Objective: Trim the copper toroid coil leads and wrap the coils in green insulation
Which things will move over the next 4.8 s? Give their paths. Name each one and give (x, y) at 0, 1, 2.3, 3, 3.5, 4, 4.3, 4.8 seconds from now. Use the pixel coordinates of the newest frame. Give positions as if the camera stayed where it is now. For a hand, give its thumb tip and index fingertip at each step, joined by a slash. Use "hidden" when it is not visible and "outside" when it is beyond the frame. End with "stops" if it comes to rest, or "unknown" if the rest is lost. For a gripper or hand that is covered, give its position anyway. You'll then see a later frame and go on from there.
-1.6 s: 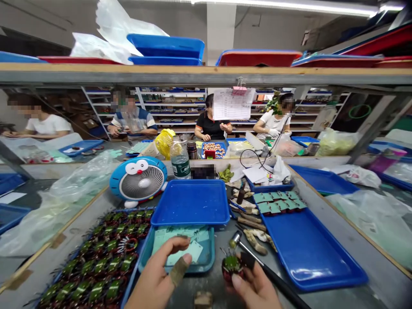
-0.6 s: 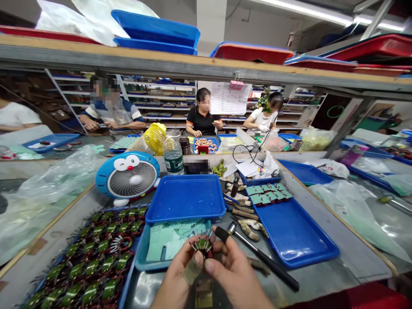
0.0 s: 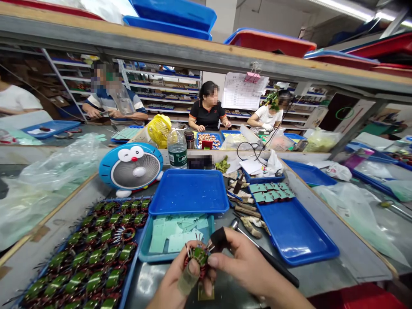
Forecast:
copper toroid coil with green wrap: (199, 259) (206, 249) (205, 257) (201, 252) (192, 248) (194, 247) (194, 247) (186, 247)
left hand: (195, 260)/(209, 255) (212, 247)/(214, 246) (213, 261)/(210, 261) (209, 257)/(210, 250) (193, 249)/(204, 243) (198, 246)/(204, 245) (199, 245)/(204, 243) (171, 234)/(196, 228)
right hand: (209, 259)/(210, 254) (219, 237)/(218, 243) (207, 239)/(220, 245) (201, 229)/(218, 237) (209, 234)/(217, 242) (212, 237)/(220, 247) (211, 234)/(219, 247) (208, 240)/(205, 240)

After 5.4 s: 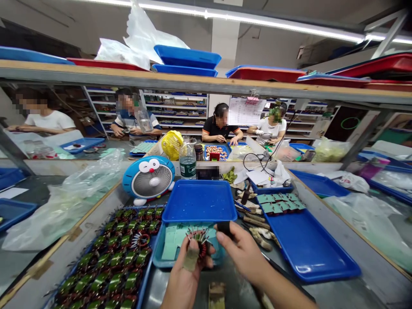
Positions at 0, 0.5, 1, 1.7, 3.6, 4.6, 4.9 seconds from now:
copper toroid coil with green wrap: (198, 245) (199, 257) (201, 251) (192, 248) (172, 215) stops
copper toroid coil with green wrap: (153, 227) (153, 227) (153, 227) (153, 227) (153, 227) (204, 253) (212, 245)
left hand: (194, 239)/(206, 237) (203, 253)/(211, 255) (206, 247)/(207, 253) (200, 248)/(203, 248) unknown
right hand: (217, 234)/(215, 239) (206, 238)/(220, 242) (205, 232)/(216, 237) (212, 227)/(217, 237) (183, 220)/(186, 206) (214, 258)/(204, 238) (222, 252)/(216, 237)

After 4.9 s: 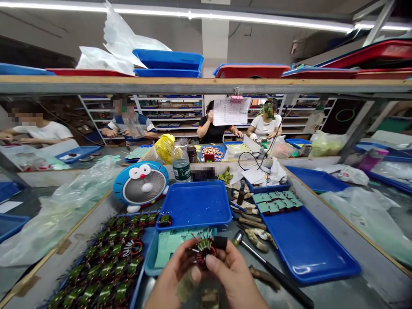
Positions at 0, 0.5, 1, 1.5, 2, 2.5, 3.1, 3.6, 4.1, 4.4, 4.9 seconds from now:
copper toroid coil with green wrap: (204, 251) (200, 255) (202, 276) (199, 286) (198, 275) (196, 271) (195, 268) (193, 271) (191, 273) (190, 268) (189, 268)
left hand: (192, 260)/(195, 238) (197, 257)/(197, 250) (212, 288)/(210, 262) (206, 288)/(209, 281) (202, 271)/(206, 272) (195, 269)/(204, 267) (198, 264)/(207, 261) (203, 271)/(202, 258) (197, 272)/(203, 276) (197, 265)/(201, 262) (198, 263)/(200, 273)
right hand: (207, 260)/(205, 243) (202, 269)/(199, 256) (207, 252)/(218, 262) (201, 259)/(212, 269) (205, 253)/(219, 259) (202, 249)/(213, 258) (203, 245)/(214, 255) (206, 244)/(212, 255) (200, 247)/(207, 259) (196, 245)/(207, 252) (195, 244)/(205, 253)

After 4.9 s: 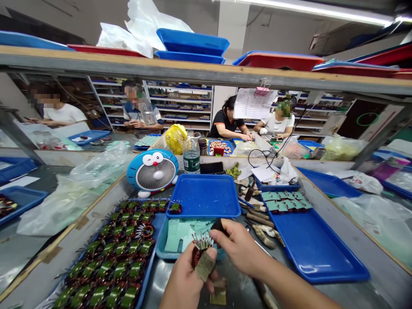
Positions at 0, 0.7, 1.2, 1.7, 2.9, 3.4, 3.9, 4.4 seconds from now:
copper toroid coil with green wrap: (203, 254) (209, 259) (215, 267) (210, 258) (215, 294) (209, 302) (208, 304) (208, 297)
left hand: (215, 250)/(214, 259) (225, 262)/(212, 272) (226, 269)/(219, 274) (215, 270)/(213, 243) outside/(224, 287) outside/(220, 292) outside/(220, 296) outside/(219, 292)
right hand: (211, 232)/(220, 242) (215, 235)/(220, 242) (213, 248)/(227, 253) (225, 240)/(222, 247) (234, 291)/(224, 285) (231, 297)/(218, 278) (231, 296)/(222, 283) (228, 307)/(237, 308)

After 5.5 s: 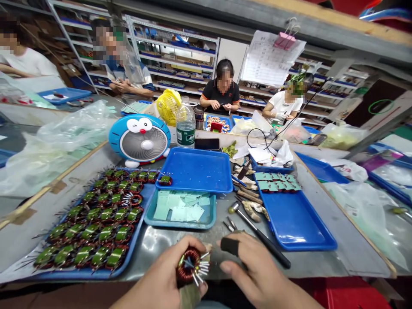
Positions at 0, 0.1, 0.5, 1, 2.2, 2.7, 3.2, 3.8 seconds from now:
copper toroid coil with green wrap: (189, 266) (192, 266) (196, 278) (202, 287) (187, 244) (190, 245) (194, 246) (203, 269)
metal hand tool with dark brown handle: (243, 172) (243, 172) (243, 172) (243, 172) (243, 172) (249, 168) (227, 254) (227, 282)
left hand: (207, 284)/(204, 262) (205, 281)/(203, 263) (211, 301)/(206, 277) (221, 305)/(212, 284) (209, 253)/(197, 234) unknown
right hand: (219, 268)/(211, 253) (220, 273)/(212, 253) (219, 290)/(226, 280) (229, 288)/(241, 288) (240, 205)/(238, 202) (246, 164)/(249, 168) (234, 276)/(221, 269) (248, 294)/(219, 302)

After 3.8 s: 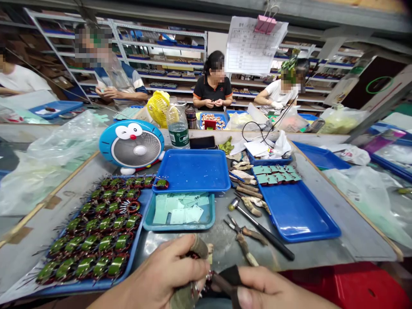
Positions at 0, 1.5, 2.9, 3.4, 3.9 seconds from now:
copper toroid coil with green wrap: (197, 276) (197, 294) (203, 297) (201, 303) (199, 301)
metal hand tool with dark brown handle: (225, 286) outside outside outside hidden
left hand: (203, 296)/(209, 289) outside/(220, 288) outside/(213, 308) outside outside
right hand: (241, 301)/(217, 308) outside outside outside unknown

